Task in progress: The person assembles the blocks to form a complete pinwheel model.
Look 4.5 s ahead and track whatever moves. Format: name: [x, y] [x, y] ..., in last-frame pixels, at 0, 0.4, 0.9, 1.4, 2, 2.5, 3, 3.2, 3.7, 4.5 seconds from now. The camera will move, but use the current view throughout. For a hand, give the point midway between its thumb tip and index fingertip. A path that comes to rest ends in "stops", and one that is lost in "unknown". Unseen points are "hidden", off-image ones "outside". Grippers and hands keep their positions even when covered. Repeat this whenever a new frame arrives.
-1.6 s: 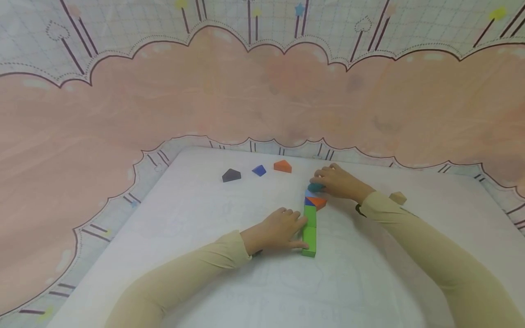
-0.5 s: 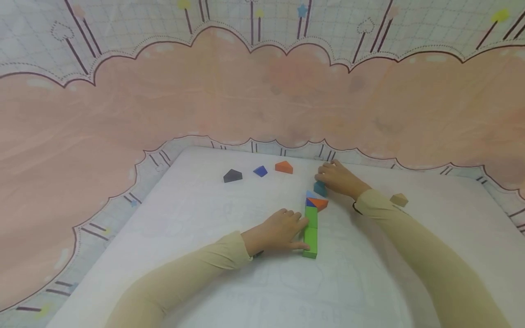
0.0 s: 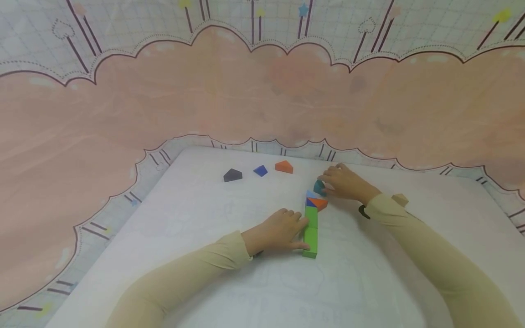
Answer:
teal block: [319, 187] [316, 185] [312, 185] [309, 187] [317, 191] [317, 192] [306, 187] stops
right hand: [315, 186] [310, 185] [308, 187] [306, 186] [313, 191] [313, 192] [303, 184] stops

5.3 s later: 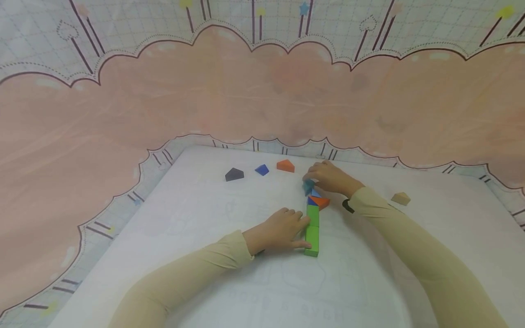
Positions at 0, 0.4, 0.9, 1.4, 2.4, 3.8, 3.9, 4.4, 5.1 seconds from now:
small light blue block: [315, 193] [315, 193] [317, 193] [319, 193] [325, 194] [333, 196] [331, 195] [317, 193] [315, 193]
right hand: [303, 184] [310, 189] [311, 194] [316, 192] [318, 196] [330, 191] [327, 191] [314, 195] [307, 192]

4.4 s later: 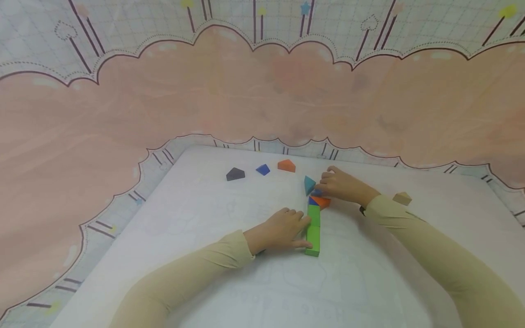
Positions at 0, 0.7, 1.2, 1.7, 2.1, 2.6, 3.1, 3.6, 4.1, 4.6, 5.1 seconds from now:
right hand: [315, 195] [307, 192] [308, 193] [310, 195] [310, 196] [308, 196] [309, 195] [325, 186] [365, 188] [391, 195] [390, 198]

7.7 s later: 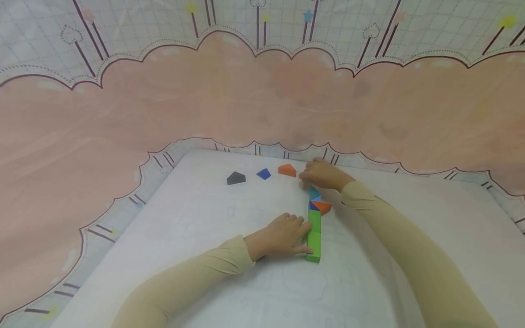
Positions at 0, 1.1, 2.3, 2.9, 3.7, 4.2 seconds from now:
left hand: [305, 241] [305, 241] [304, 241] [292, 191] [298, 180] [294, 183]
right hand: [298, 183] [318, 192] [309, 242] stops

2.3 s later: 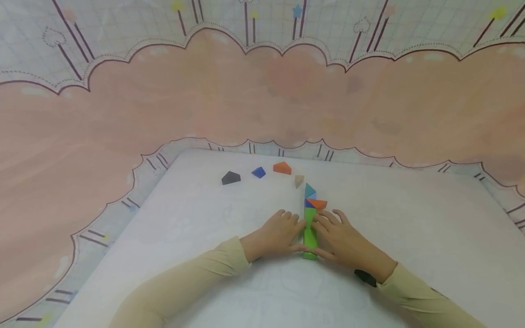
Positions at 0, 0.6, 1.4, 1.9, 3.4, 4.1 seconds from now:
tan wooden block: [299, 180] [299, 180] [298, 179] [295, 183] [297, 198] [297, 198]
left hand: [300, 238] [287, 188] [293, 177] [290, 180] [289, 196] [290, 194]

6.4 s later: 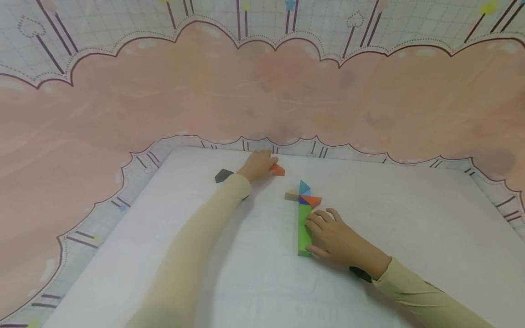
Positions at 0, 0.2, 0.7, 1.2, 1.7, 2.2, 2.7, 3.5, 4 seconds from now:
orange block: [277, 170] [276, 174] [275, 186] [276, 198] [284, 201] [286, 202] [285, 203] [288, 199] [288, 197]
left hand: [271, 167] [271, 172] [269, 185] [270, 196] [278, 201] [276, 204] [275, 205] [278, 201] [278, 199]

